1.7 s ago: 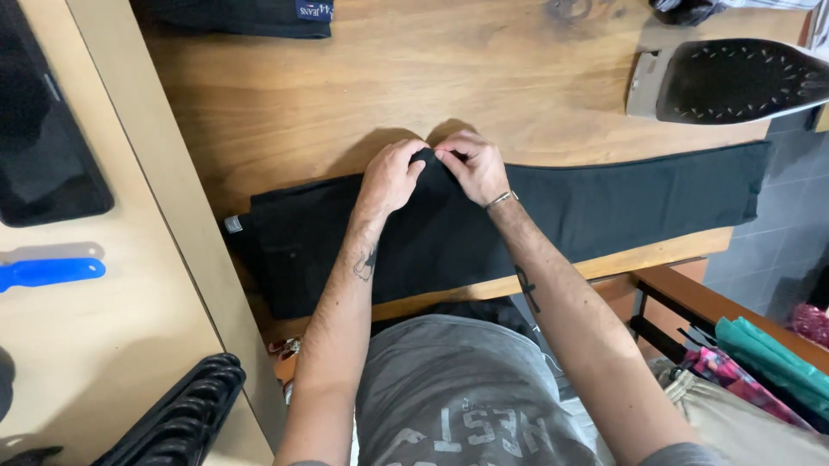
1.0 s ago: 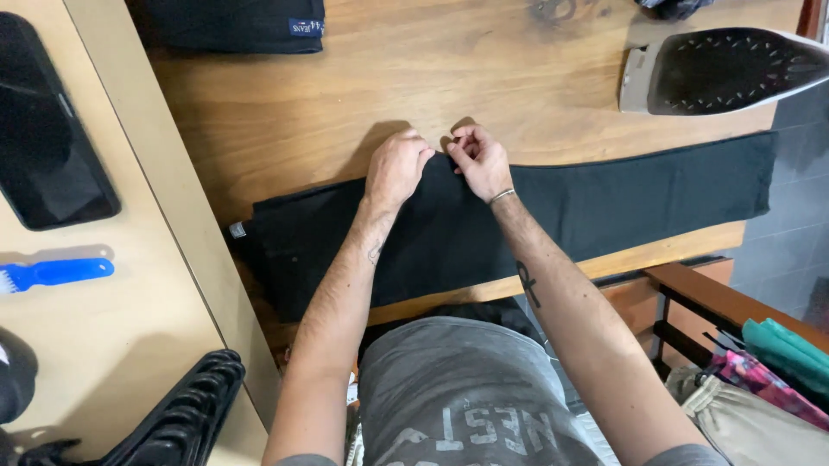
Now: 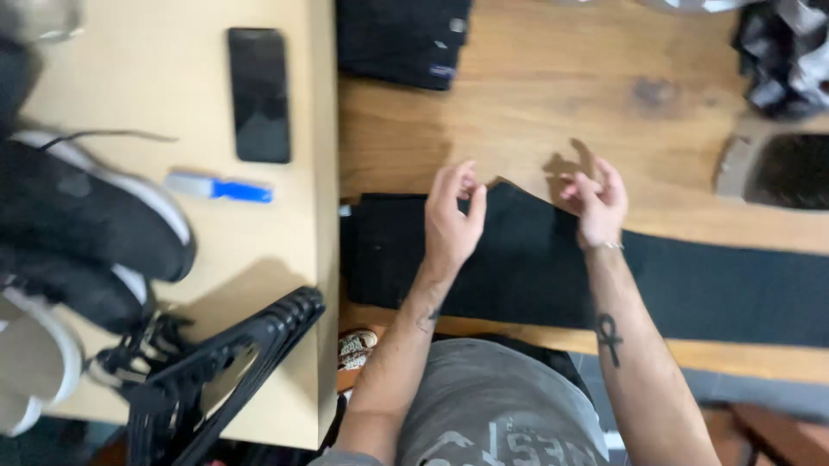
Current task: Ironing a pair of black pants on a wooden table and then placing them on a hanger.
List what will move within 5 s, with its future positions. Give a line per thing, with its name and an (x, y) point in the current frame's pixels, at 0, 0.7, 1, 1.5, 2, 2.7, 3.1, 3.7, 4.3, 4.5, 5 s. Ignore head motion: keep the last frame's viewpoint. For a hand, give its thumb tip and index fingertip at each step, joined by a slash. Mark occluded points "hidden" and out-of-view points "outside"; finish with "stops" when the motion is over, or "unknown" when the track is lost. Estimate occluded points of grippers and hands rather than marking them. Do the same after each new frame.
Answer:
blue-handled brush: (220, 189) (210, 201) (219, 184) (264, 174) (555, 204) (515, 203) (539, 167) (526, 172) (522, 166) (500, 189) (524, 172)
left hand: (478, 187)/(472, 162) (243, 205)/(202, 223) (250, 186)/(189, 217) (307, 182)/(245, 198) (526, 224)/(523, 218) (505, 213)/(486, 184) (511, 217)/(484, 181) (506, 222)/(482, 182) (501, 221)/(475, 190) stops
right hand: (579, 174)/(596, 158) (619, 193)/(615, 190) (622, 192)/(619, 186) (585, 205)/(579, 194) (560, 190)/(551, 195) (512, 212)/(516, 197) (534, 174)/(549, 168) (524, 182)/(540, 175) (519, 174)/(537, 171) (498, 198)/(516, 193) (521, 176)/(535, 179)

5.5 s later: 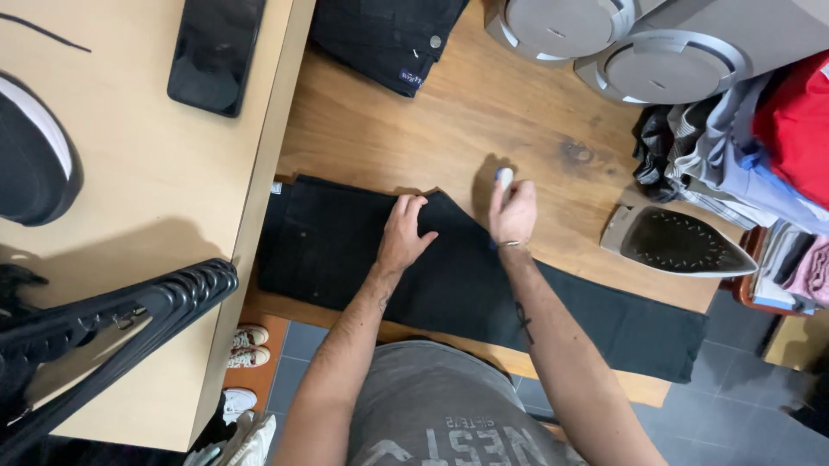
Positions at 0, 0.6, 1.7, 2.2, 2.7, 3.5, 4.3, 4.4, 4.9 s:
blue-handled brush: (504, 179) (538, 217) (241, 146) (164, 133) (108, 124) stops
white and red iron: (676, 242) (676, 242) (676, 242) (676, 242) (676, 242) (482, 247) (438, 246) (441, 247) (441, 275)
left hand: (435, 236)/(426, 202) (445, 252)/(456, 227) (259, 149)/(205, 114) (137, 131)/(145, 117) (152, 70)/(147, 70) (325, 208)/(328, 176) (348, 236)/(314, 177) (349, 237)/(315, 176) (341, 237)/(321, 172)
right hand: (500, 183)/(512, 188) (540, 199)/(540, 203) (434, 298)/(436, 305) (606, 308)/(608, 306) (686, 262)/(722, 237) (486, 243)/(494, 201) (435, 242)/(456, 217) (438, 242)/(458, 218) (431, 300)/(432, 273)

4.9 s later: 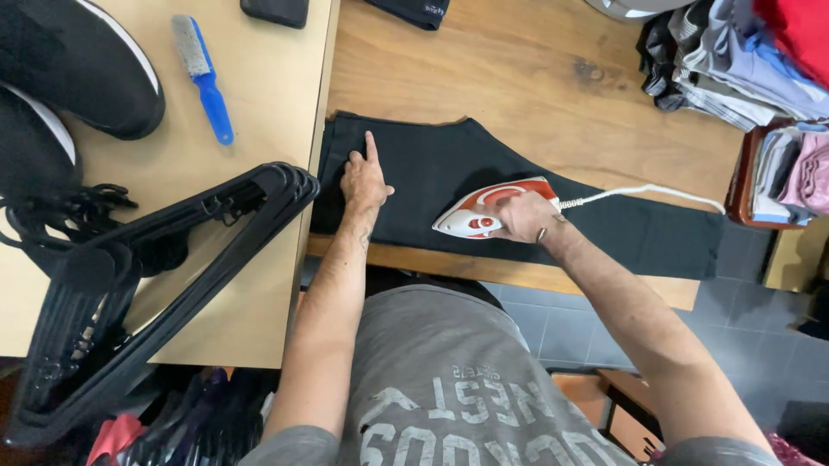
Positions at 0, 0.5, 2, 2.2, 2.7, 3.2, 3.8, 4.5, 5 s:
white and red iron: (495, 211) (510, 218) (733, 264) (735, 266) (743, 270) outside (801, 161) (735, 149) (730, 147)
left hand: (391, 194)/(368, 133) (439, 208)/(421, 157) (445, 225)/(421, 150) (446, 224)/(419, 149) (445, 224)/(420, 151) (447, 223)/(424, 170) (465, 244)/(453, 222) (467, 239)/(456, 219) (463, 223)/(454, 232)
right hand: (488, 235)/(483, 213) (493, 238)/(507, 228) (705, 262)/(718, 247) (707, 264)/(719, 251) (717, 259)/(729, 259) (797, 263)/(811, 252) (745, 186)/(766, 175) (703, 167)/(722, 141) (698, 162)/(736, 152)

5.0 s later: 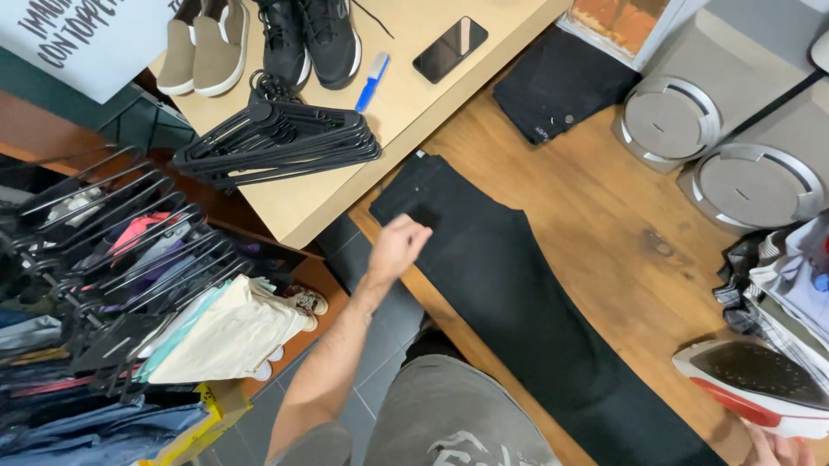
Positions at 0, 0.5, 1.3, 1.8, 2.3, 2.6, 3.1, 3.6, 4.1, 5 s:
black pants: (531, 324) (531, 324) (531, 324) (531, 324) (531, 324) (531, 324) (524, 303) (529, 314) (543, 328) (544, 335)
black plastic hanger: hidden (274, 118) (273, 113) (394, 162) (516, 256) (495, 260) (496, 262) (495, 261) (503, 255) (493, 263)
left hand: (429, 230)/(423, 239) (246, 120)/(248, 102) (244, 107)/(242, 105) (373, 173)/(382, 163) (474, 268)/(492, 264) (395, 224)/(376, 210) (403, 204)/(386, 204) (422, 226)/(417, 211) (472, 268)/(499, 236) (470, 300)/(510, 288)

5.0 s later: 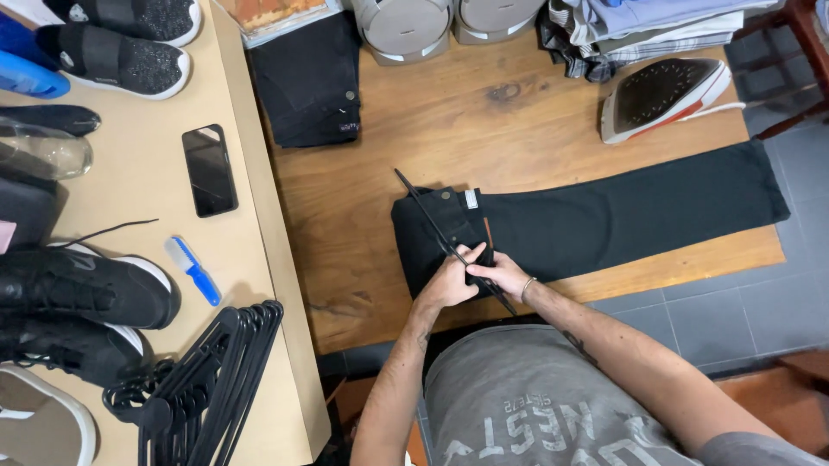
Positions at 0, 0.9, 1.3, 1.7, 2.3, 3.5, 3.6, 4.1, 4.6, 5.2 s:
black pants: (538, 233) (525, 233) (516, 228) (493, 240) (451, 249) (531, 236) (531, 237) (544, 247) (528, 462) outside
black plastic hanger: (451, 243) (404, 257) (403, 254) (397, 255) hidden (397, 272) (396, 272) (473, 247) outside outside
left hand: (474, 284)/(483, 242) (409, 266)/(413, 266) (401, 264)/(412, 270) (404, 246)/(414, 271) (394, 258)/(403, 283) (387, 275)/(403, 296) (387, 274)/(402, 293) (473, 262)/(473, 259) outside outside
right hand: (463, 266)/(469, 262) (467, 270)/(467, 257) (460, 254)/(459, 241) (422, 312)/(417, 284) (436, 311)/(420, 269) (613, 230)/(625, 225) (611, 230)/(625, 220) (559, 226)/(563, 170) (494, 370)/(514, 343) outside

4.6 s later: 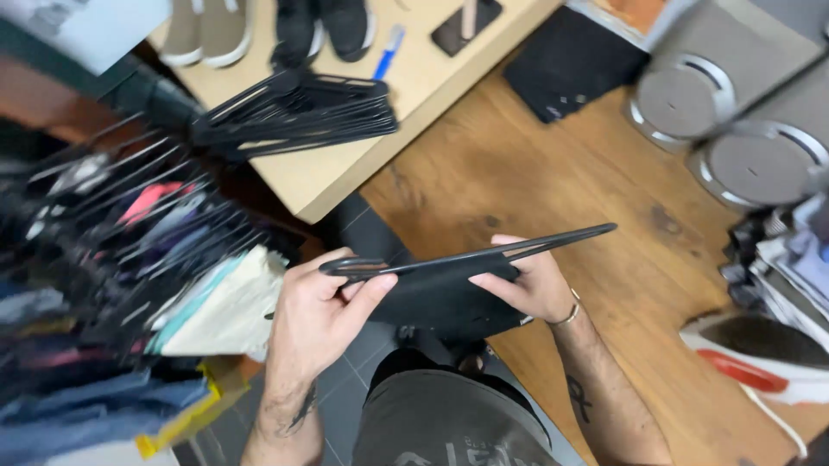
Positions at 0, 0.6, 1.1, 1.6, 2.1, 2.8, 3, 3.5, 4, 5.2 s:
black pants: (447, 298) (287, 383) outside outside (173, 457) (109, 426) (103, 434) (121, 425) (145, 415) (160, 393)
black plastic hanger: (434, 264) outside outside outside outside outside outside outside outside hidden
left hand: (390, 277)/(392, 276) outside outside outside outside outside outside outside outside outside
right hand: (471, 273)/(499, 280) (240, 416)/(227, 391) outside outside/(137, 465) outside/(115, 458) outside/(101, 451) outside/(46, 459) (71, 439)/(80, 427) (120, 419)/(127, 409) outside/(316, 460)

